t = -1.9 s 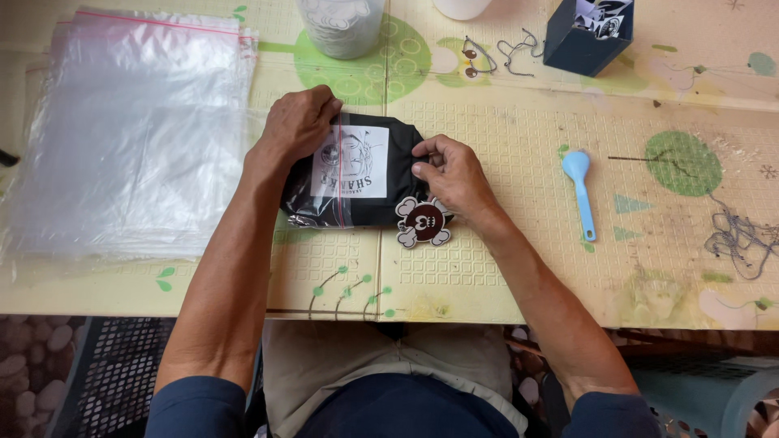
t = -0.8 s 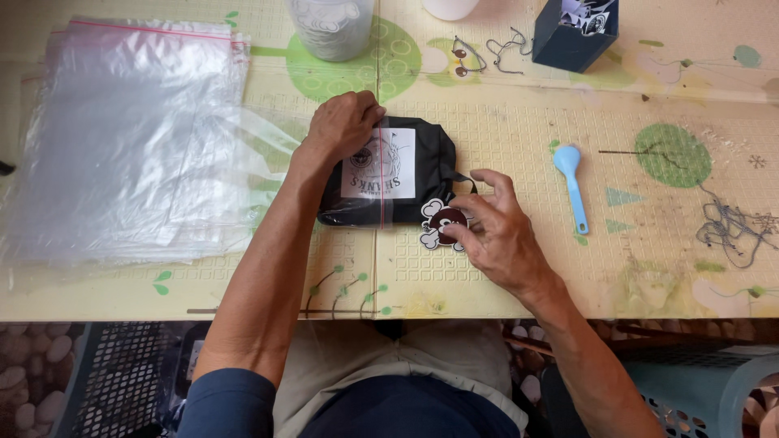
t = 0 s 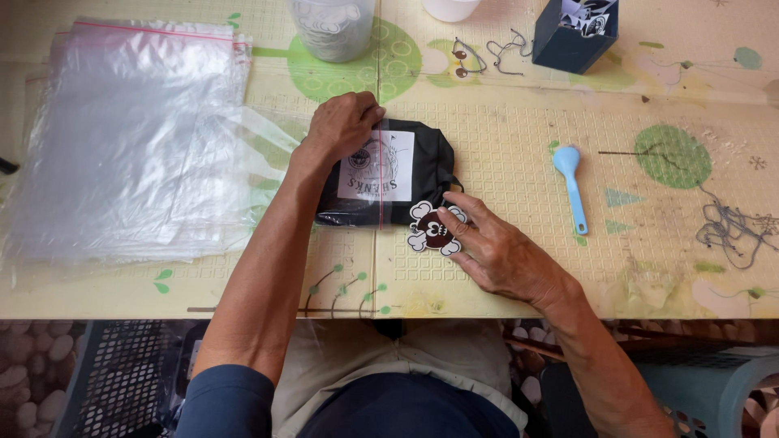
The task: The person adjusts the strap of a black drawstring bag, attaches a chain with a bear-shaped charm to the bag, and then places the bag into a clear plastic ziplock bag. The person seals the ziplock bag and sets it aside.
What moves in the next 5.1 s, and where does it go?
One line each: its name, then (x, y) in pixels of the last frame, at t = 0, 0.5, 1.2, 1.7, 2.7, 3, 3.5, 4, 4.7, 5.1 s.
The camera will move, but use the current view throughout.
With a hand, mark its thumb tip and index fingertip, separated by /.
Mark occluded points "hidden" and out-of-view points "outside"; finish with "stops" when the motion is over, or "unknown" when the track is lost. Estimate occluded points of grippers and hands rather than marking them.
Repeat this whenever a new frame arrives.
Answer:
black pouch with white label: (379, 173) (377, 170) (379, 173) (380, 173) (357, 175) (338, 173) (353, 170) (404, 165) (347, 157) (348, 160)
clear ziplock bag with red seal: (309, 170) (309, 167) (312, 169) (312, 169) (315, 169) (312, 167) (334, 165) (375, 163) (356, 157) (360, 160)
brown and white charm tag: (437, 229) (430, 220) (443, 225) (418, 202) (391, 199) (368, 200) (388, 195) (451, 188) (390, 179) (390, 184)
left hand: (380, 111)/(373, 119) (381, 111)/(374, 118) (381, 113)/(377, 119) (383, 109)/(377, 116) (392, 109)/(387, 117) (397, 104)/(394, 115) (420, 102)/(413, 105) (407, 107)/(389, 73) (283, 149)/(266, 135) (284, 157)/(272, 135)
right hand: (451, 253)/(435, 209) (431, 257)/(435, 210) (461, 230)/(471, 192) (420, 184)/(433, 161) (407, 195)/(425, 167) (383, 198)/(402, 163) (404, 195)/(420, 159) (488, 156)/(503, 188) (413, 131)/(420, 153) (416, 157)/(450, 186)

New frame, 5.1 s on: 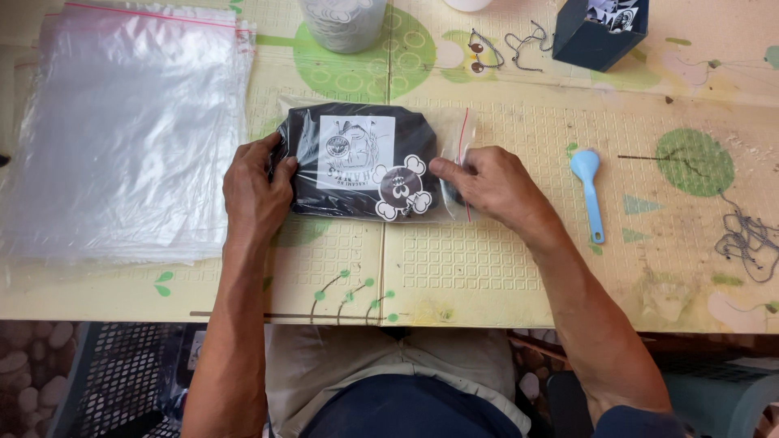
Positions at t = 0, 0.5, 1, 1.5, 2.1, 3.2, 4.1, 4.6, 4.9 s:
black pouch with white label: (358, 162) (352, 150) (354, 154) (349, 156) (360, 145) (379, 145) stops
clear ziplock bag with red seal: (370, 162) (367, 150) (365, 154) (369, 156) (378, 147) (396, 148) stops
brown and white charm tag: (400, 187) (394, 175) (395, 180) (412, 190) (409, 184) (428, 177) stops
left hand: (290, 158)/(276, 133) (285, 159)/(271, 135) (304, 135)/(276, 115) (464, 107)/(472, 111) (475, 92)/(480, 86) (490, 140)/(476, 105) (471, 114)/(465, 103) (471, 126)/(460, 92) (460, 132)/(459, 86)
right hand: (430, 162)/(464, 191) (421, 137)/(423, 137) (403, 152)/(406, 139) (416, 162)/(415, 148) (423, 149)/(425, 130) (486, 179)/(511, 142) (435, 195)/(476, 144) (494, 108)/(501, 103) (474, 114)/(477, 108)

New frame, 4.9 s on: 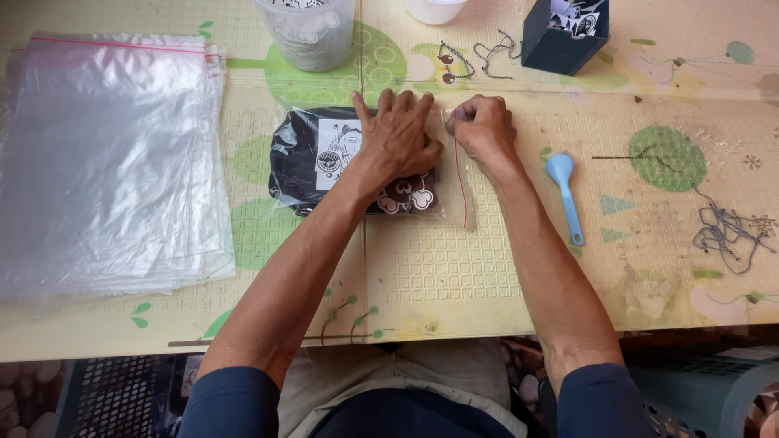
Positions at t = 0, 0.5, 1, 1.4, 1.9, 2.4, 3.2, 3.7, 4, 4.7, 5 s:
left hand: (435, 144)/(430, 99) (434, 105)/(441, 114) (436, 98)/(443, 103) (453, 100)/(451, 94) (451, 107)/(455, 99) stops
right hand: (447, 125)/(450, 120) (453, 110)/(453, 120) (455, 101)/(472, 129) (455, 114)/(459, 129) (448, 121)/(478, 138) (460, 158)/(464, 171) (471, 211)/(472, 220) (473, 196)/(474, 210) (463, 102)/(470, 103) (461, 116)/(470, 103) (466, 129)/(475, 119)

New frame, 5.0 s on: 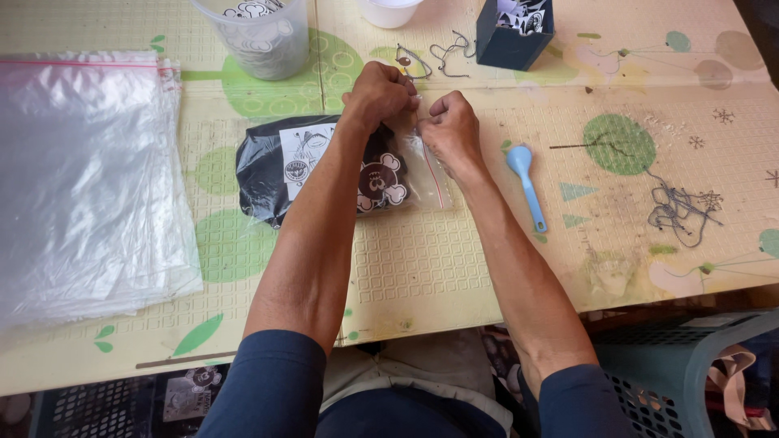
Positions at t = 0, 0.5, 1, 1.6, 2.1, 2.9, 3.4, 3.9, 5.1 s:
right hand: (425, 126)/(433, 116) (433, 168)/(442, 165) (438, 190)/(452, 187) (438, 192)/(453, 189) (427, 151)/(446, 139) (423, 120)/(426, 103) (417, 122)/(434, 116) (423, 143)/(443, 142) (439, 173)/(459, 181)

